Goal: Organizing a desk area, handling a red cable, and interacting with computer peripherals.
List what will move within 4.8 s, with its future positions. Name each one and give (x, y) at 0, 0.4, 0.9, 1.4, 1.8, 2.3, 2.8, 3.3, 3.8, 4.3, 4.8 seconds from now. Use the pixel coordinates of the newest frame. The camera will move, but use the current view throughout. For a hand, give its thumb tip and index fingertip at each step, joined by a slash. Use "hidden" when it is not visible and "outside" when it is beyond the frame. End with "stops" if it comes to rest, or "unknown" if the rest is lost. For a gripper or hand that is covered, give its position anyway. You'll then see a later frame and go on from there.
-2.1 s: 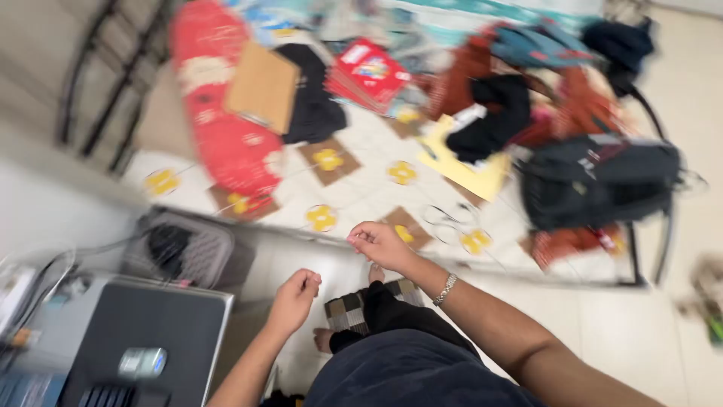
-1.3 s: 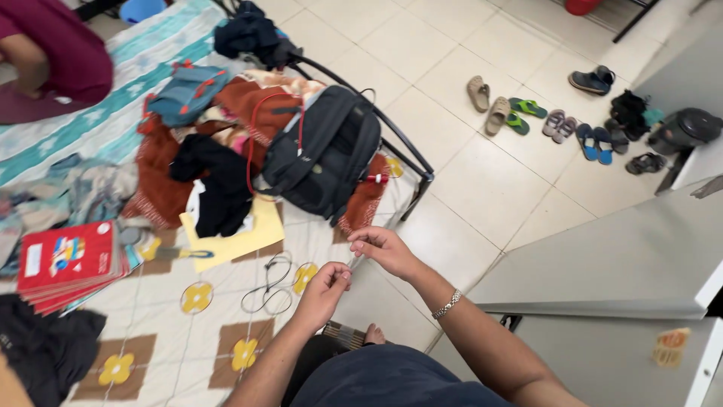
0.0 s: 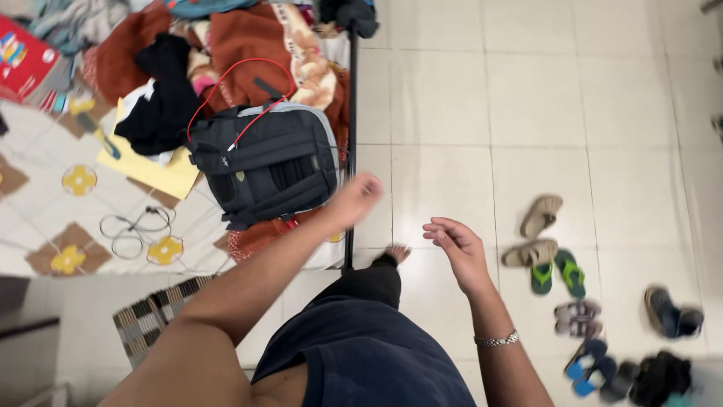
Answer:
red USB cable: (243, 70) (214, 111) (341, 126) (449, 42) outside outside outside (409, 12) (386, 33) (390, 28) (395, 28)
left hand: (381, 193)/(379, 190) (266, 134)/(257, 135) (376, 30)/(365, 36) outside outside outside outside outside outside outside outside
right hand: (438, 232)/(431, 220) (423, 159)/(414, 157) (415, 69)/(415, 28) outside outside outside outside outside outside outside outside

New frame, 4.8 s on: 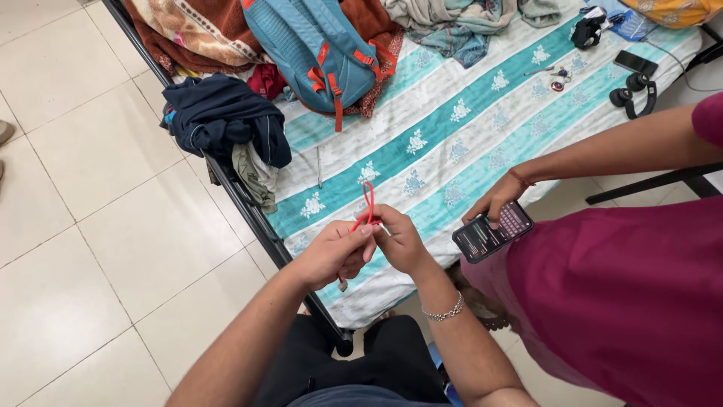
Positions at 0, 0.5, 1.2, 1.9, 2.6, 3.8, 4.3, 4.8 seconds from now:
red USB cable: (368, 209) (374, 223) (237, 212) outside outside outside outside outside
left hand: (367, 225)/(363, 256) (353, 228)/(362, 241) (219, 254)/(243, 242) outside outside outside outside outside
right hand: (373, 230)/(359, 216) (403, 202)/(392, 207) (269, 208)/(247, 212) outside outside outside outside outside

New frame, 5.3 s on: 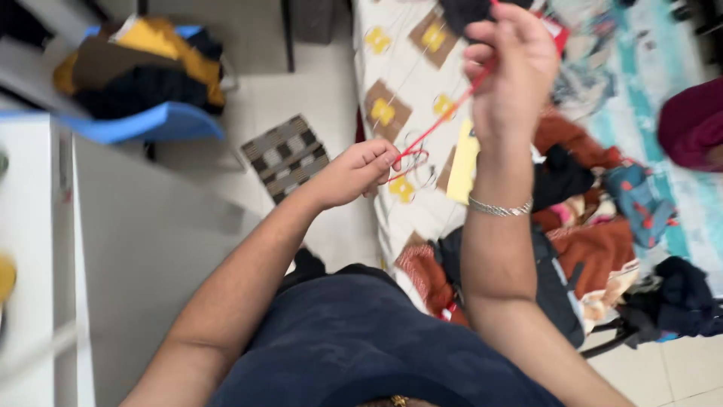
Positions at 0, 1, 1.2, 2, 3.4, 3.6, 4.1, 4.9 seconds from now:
red USB cable: (429, 131) outside outside outside outside outside outside outside
left hand: (392, 150)/(398, 162) outside outside outside outside outside outside outside
right hand: (510, 20)/(507, 9) outside/(425, 2) outside outside outside outside outside outside

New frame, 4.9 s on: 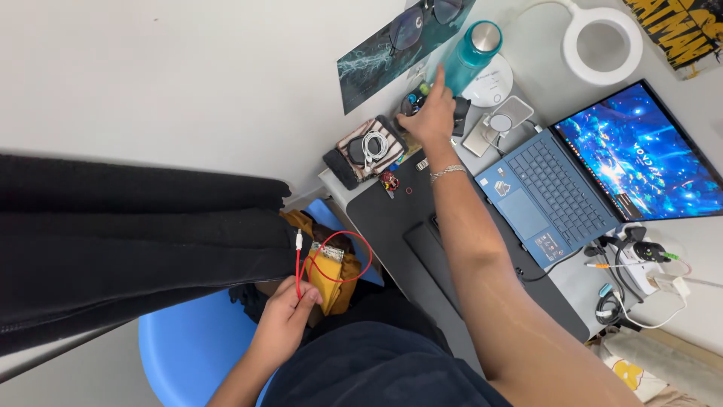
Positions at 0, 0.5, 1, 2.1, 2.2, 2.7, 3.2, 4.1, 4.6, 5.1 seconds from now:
red USB cable: (330, 254) (330, 265) (336, 276) outside outside outside (438, 399) (527, 137) (519, 118) (496, 124)
black pen holder with pens: (415, 104) (433, 161) (433, 201) (456, 231) stops
left hand: (314, 292)/(317, 300) (320, 292)/(322, 300) (340, 282)/(335, 292) (357, 406)/(346, 347) outside/(349, 349) outside outside (475, 215)/(479, 206) (475, 164)/(478, 158) (457, 153)/(462, 147)
right hand: (400, 120)/(445, 65) (419, 183)/(460, 127) (419, 223)/(462, 168) (546, 390)/(493, 354) outside outside (543, 275)/(547, 264) (552, 64)/(547, 62) (516, 55)/(531, 53) (506, 71)/(513, 70)

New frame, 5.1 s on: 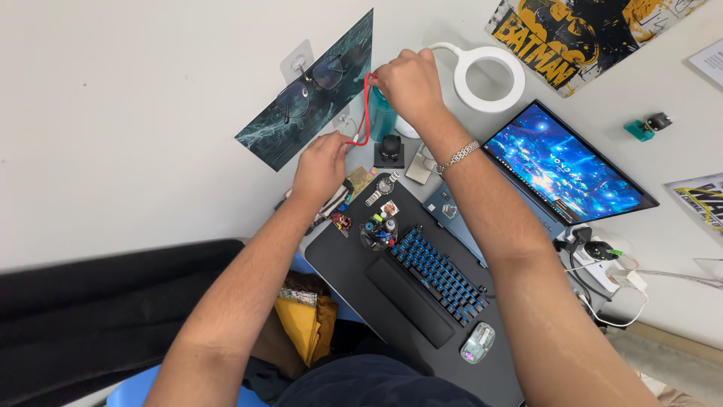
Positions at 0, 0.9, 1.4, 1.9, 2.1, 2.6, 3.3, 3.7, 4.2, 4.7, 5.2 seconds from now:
red USB cable: (366, 119) (363, 130) (361, 131) (367, 117) (366, 111) (351, 111) (338, 121) (338, 127) (338, 127) (338, 127) hidden
left hand: (344, 147)/(347, 141) (338, 153)/(344, 141) (344, 165)/(342, 159) (367, 156)/(364, 153) (362, 150)/(360, 144) (349, 132)/(347, 125) (337, 248)/(334, 237) (291, 317)/(290, 305) (261, 368)/(262, 355) outside outside
right hand: (374, 81)/(381, 80) (370, 115)/(378, 121) (375, 123)/(383, 129) (389, 135)/(396, 138) (390, 130)/(396, 132) (367, 104)/(367, 105) (363, 128)/(363, 122) (388, 235)/(388, 229) (331, 347)/(330, 332) outside outside

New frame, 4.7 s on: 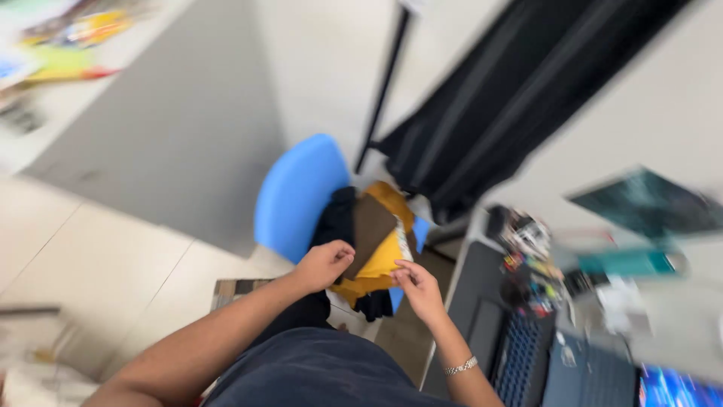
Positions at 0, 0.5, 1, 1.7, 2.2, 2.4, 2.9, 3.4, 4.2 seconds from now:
left hand: (350, 257)/(349, 253) (135, 309)/(143, 299) outside outside outside outside outside outside outside
right hand: (400, 274)/(396, 262) (207, 288)/(202, 278) outside outside outside outside outside outside outside

